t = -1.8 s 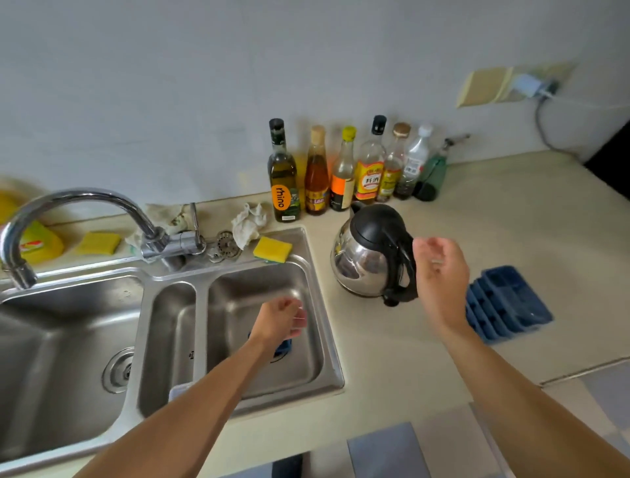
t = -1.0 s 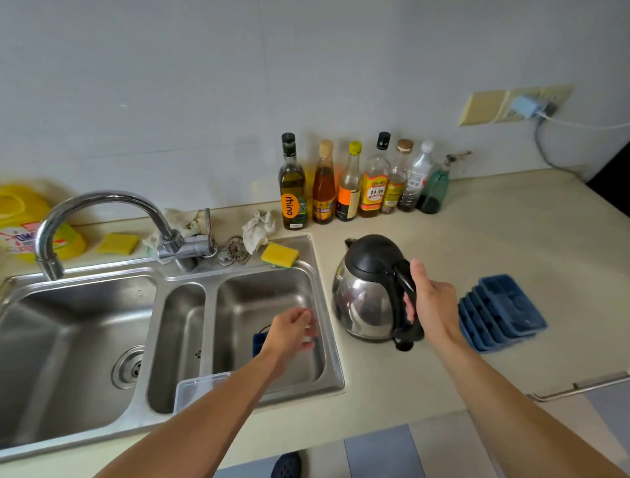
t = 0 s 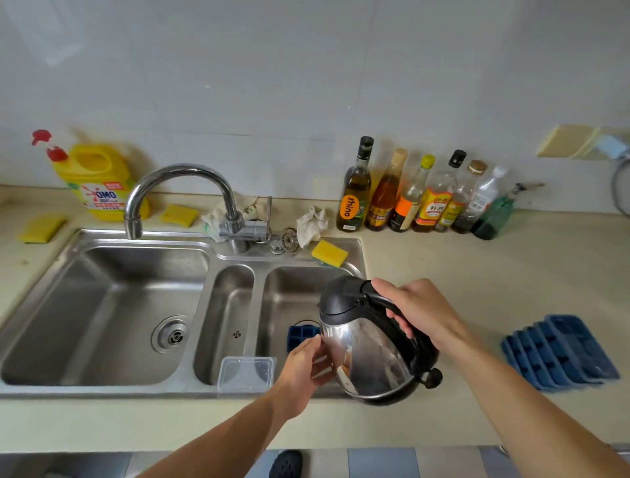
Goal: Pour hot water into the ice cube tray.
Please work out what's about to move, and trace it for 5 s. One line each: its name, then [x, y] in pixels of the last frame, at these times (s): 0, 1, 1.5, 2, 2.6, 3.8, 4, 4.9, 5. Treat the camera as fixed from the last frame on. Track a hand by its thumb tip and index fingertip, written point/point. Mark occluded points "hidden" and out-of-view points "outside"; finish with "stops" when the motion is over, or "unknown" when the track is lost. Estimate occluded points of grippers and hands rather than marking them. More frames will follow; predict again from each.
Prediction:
steel kettle with black handle: [370, 342] [355, 344] [355, 343] [356, 343] [358, 345] [370, 354] [376, 355] [390, 352] [391, 352]
left hand: [319, 340]/[338, 354] [307, 346]/[324, 352] [308, 346]/[325, 352] [308, 347]/[325, 352] [309, 349]/[327, 355] [317, 357]/[337, 365] [323, 357]/[341, 366] [336, 352]/[356, 360] [336, 351]/[355, 359]
right hand: [374, 279]/[388, 316] [345, 274]/[359, 309] [344, 273]/[356, 307] [343, 273]/[357, 307] [344, 274]/[359, 307] [353, 279]/[368, 313] [359, 279]/[374, 315] [376, 273]/[390, 309] [377, 271]/[391, 307]

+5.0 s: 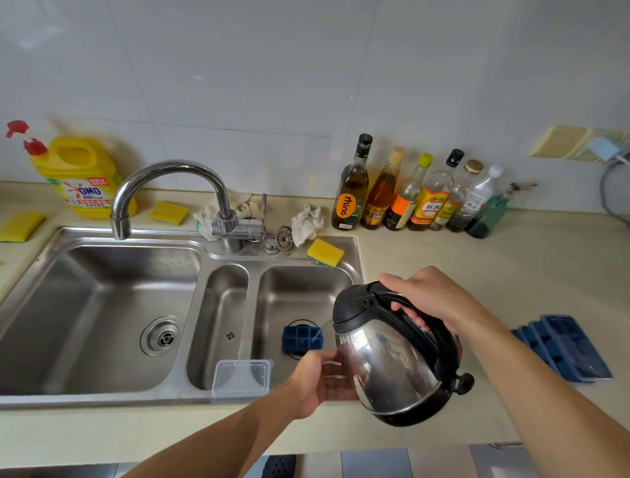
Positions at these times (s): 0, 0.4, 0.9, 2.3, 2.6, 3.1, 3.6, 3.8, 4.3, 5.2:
steel kettle with black handle: [392, 355] [390, 351] [386, 346] [379, 345] [386, 349] [387, 335] [413, 288] [413, 270] [417, 254] [420, 254]
left hand: [335, 354]/[355, 362] [334, 351]/[352, 358] [332, 348]/[347, 355] [321, 348]/[339, 355] [330, 352]/[348, 358] [332, 324]/[346, 333] [389, 269]/[394, 263] [398, 254]/[406, 251] [403, 246]/[409, 237] [214, 374]/[213, 376]
right hand: [380, 274]/[393, 310] [378, 271]/[391, 306] [371, 266]/[386, 301] [359, 264]/[374, 300] [367, 269]/[382, 303] [403, 266]/[413, 308] [460, 261]/[449, 294] [458, 250]/[447, 280] [454, 245]/[444, 267] [265, 373]/[276, 386]

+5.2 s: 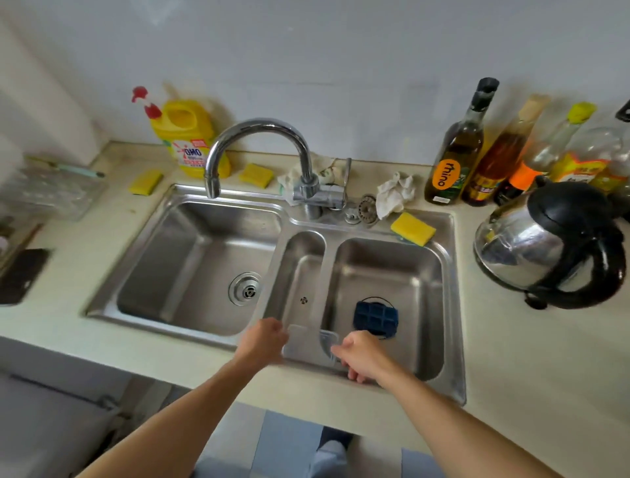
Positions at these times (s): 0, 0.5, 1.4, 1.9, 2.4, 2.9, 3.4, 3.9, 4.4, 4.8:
clear plastic tray lid: [310, 345] [375, 325] [374, 321] [373, 320] [379, 312] [409, 287] [415, 253] [384, 239] [437, 251] outside
blue ice cube tray: [376, 318] [376, 318] [376, 318] [374, 317] [382, 311] [412, 288] [416, 254] [384, 239] [439, 253] outside
left hand: [284, 336]/[283, 337] [353, 318]/[353, 309] [353, 313]/[355, 312] [355, 317]/[358, 314] [368, 273]/[361, 297] [400, 254]/[399, 275] [393, 209]/[391, 244] [401, 196]/[380, 214] [453, 202]/[434, 219] outside
right hand: [332, 346]/[342, 362] [394, 327]/[398, 329] [397, 325]/[395, 327] [397, 331]/[391, 330] [400, 322]/[397, 323] [429, 249]/[429, 286] [443, 230]/[429, 262] [388, 261]/[386, 250] [443, 273]/[442, 260] outside

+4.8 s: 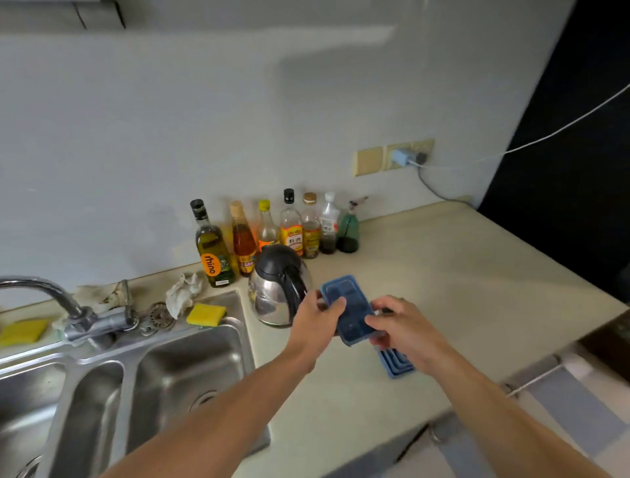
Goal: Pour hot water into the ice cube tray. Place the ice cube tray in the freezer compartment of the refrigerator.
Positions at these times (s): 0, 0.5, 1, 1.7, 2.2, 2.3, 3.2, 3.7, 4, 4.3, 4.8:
clear plastic tray lid: [349, 307] [431, 314] [417, 314] [577, 260] [615, 245] [615, 246] [619, 251] stops
blue ice cube tray: [349, 311] [422, 318] [410, 320] [567, 266] [607, 251] [607, 251] [613, 255] stops
blue lidded ice cube tray: [410, 328] [410, 328] [415, 347] [568, 292] [608, 274] [608, 274] [609, 268] stops
blue lidded ice cube tray: [403, 340] [403, 340] [411, 357] [565, 300] [605, 281] [605, 280] [601, 278] stops
blue lidded ice cube tray: [398, 360] [398, 360] [405, 366] [556, 310] [596, 290] stops
blue lidded ice cube tray: [394, 366] [394, 366] [402, 372] [548, 317] [586, 298] [586, 297] [580, 289] stops
blue lidded ice cube tray: [390, 372] [390, 372] [398, 378] [540, 324] [577, 305] [577, 305] [567, 293] stops
white freezer drawer: hidden hidden hidden hidden hidden hidden hidden hidden [616, 304] [616, 304] [594, 296]
left hand: [341, 299]/[335, 294] [410, 310]/[394, 308] [386, 316]/[392, 332] [538, 264]/[543, 288] [571, 251]/[576, 270] [567, 253]/[572, 271] [627, 320]/[614, 299] outside outside outside/[629, 307] [601, 305]/[589, 292]
right hand: [366, 320]/[365, 315] [433, 318]/[433, 325] [423, 316]/[402, 335] [581, 265]/[550, 286] [625, 250]/[583, 266] [624, 251]/[586, 264] [624, 333]/[622, 313] outside outside outside outside

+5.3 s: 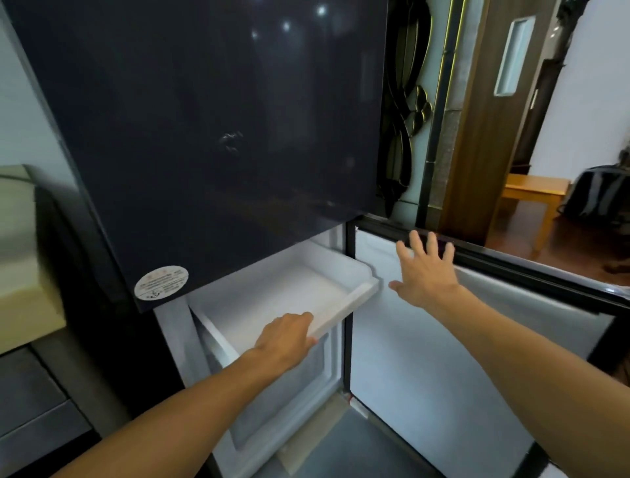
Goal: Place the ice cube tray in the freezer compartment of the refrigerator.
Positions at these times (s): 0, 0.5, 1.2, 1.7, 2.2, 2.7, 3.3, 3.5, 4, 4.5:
clear plastic tray lid: outside outside outside outside outside [213, 244] [320, 271] [310, 265] [305, 258] [315, 258]
blue ice cube tray: outside outside outside outside outside [214, 261] [321, 277] [310, 271] [306, 263] [315, 261]
blue lidded ice cube tray: outside outside outside outside outside [212, 290] [318, 295] [306, 286] [304, 275] [294, 272]
blue lidded ice cube tray: outside outside outside outside outside [55, 239] [274, 294] [275, 286] [288, 266] [291, 264]
blue lidded ice cube tray: outside outside outside outside outside [81, 277] [278, 312] [277, 299] [289, 276] [293, 274]
white freezer drawer: [285, 306] [294, 319] stops
left hand: [315, 335]/[309, 319] [162, 300]/[159, 286] outside outside outside [96, 294]/[33, 230] [289, 312]/[271, 291] [289, 299]/[270, 281] [300, 274]/[276, 253] [309, 274]/[281, 262]
right hand: [389, 280]/[400, 238] [181, 244]/[217, 231] outside outside outside [197, 295]/[216, 256] [313, 292]/[321, 274] [305, 284]/[312, 268] [305, 276]/[304, 256] [317, 268]/[319, 256]

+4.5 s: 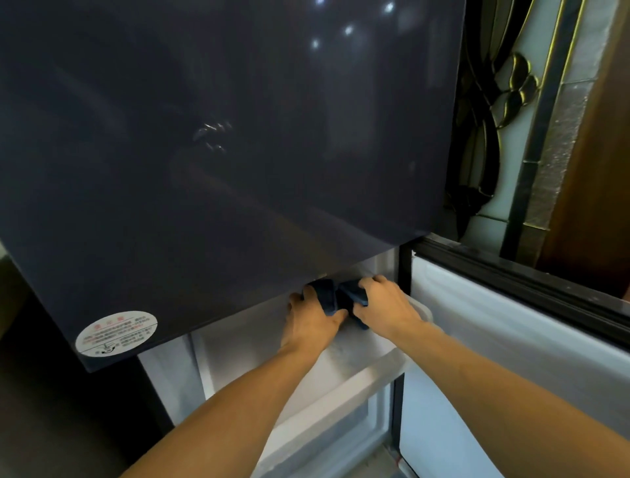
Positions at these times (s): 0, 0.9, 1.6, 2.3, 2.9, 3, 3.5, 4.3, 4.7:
clear plastic tray lid: [354, 289] [355, 305] [348, 295] [342, 284] [343, 286] [343, 285] [327, 295] hidden hidden
blue ice cube tray: [354, 294] [355, 311] [350, 298] [345, 288] [346, 288] [346, 288] [336, 292] stops
blue lidded ice cube tray: [345, 304] [345, 304] [345, 304] [319, 303] [319, 300] [321, 300] [315, 298] stops
blue lidded ice cube tray: [323, 295] [286, 323] [311, 337] [292, 315] [293, 311] [294, 311] [288, 310] stops
blue lidded ice cube tray: [325, 309] [248, 334] [249, 329] [246, 323] [251, 316] [252, 317] [256, 321] stops
left hand: [344, 311]/[311, 291] [261, 369]/[248, 342] [299, 360]/[287, 330] [288, 331]/[265, 313] [265, 334]/[269, 317] [265, 334]/[270, 318] [267, 359]/[260, 341] unknown
right hand: [356, 304]/[361, 286] [280, 347]/[290, 329] [338, 330]/[343, 300] [334, 321]/[330, 294] [336, 321]/[331, 308] [336, 325]/[329, 306] [309, 338]/[312, 326] outside outside

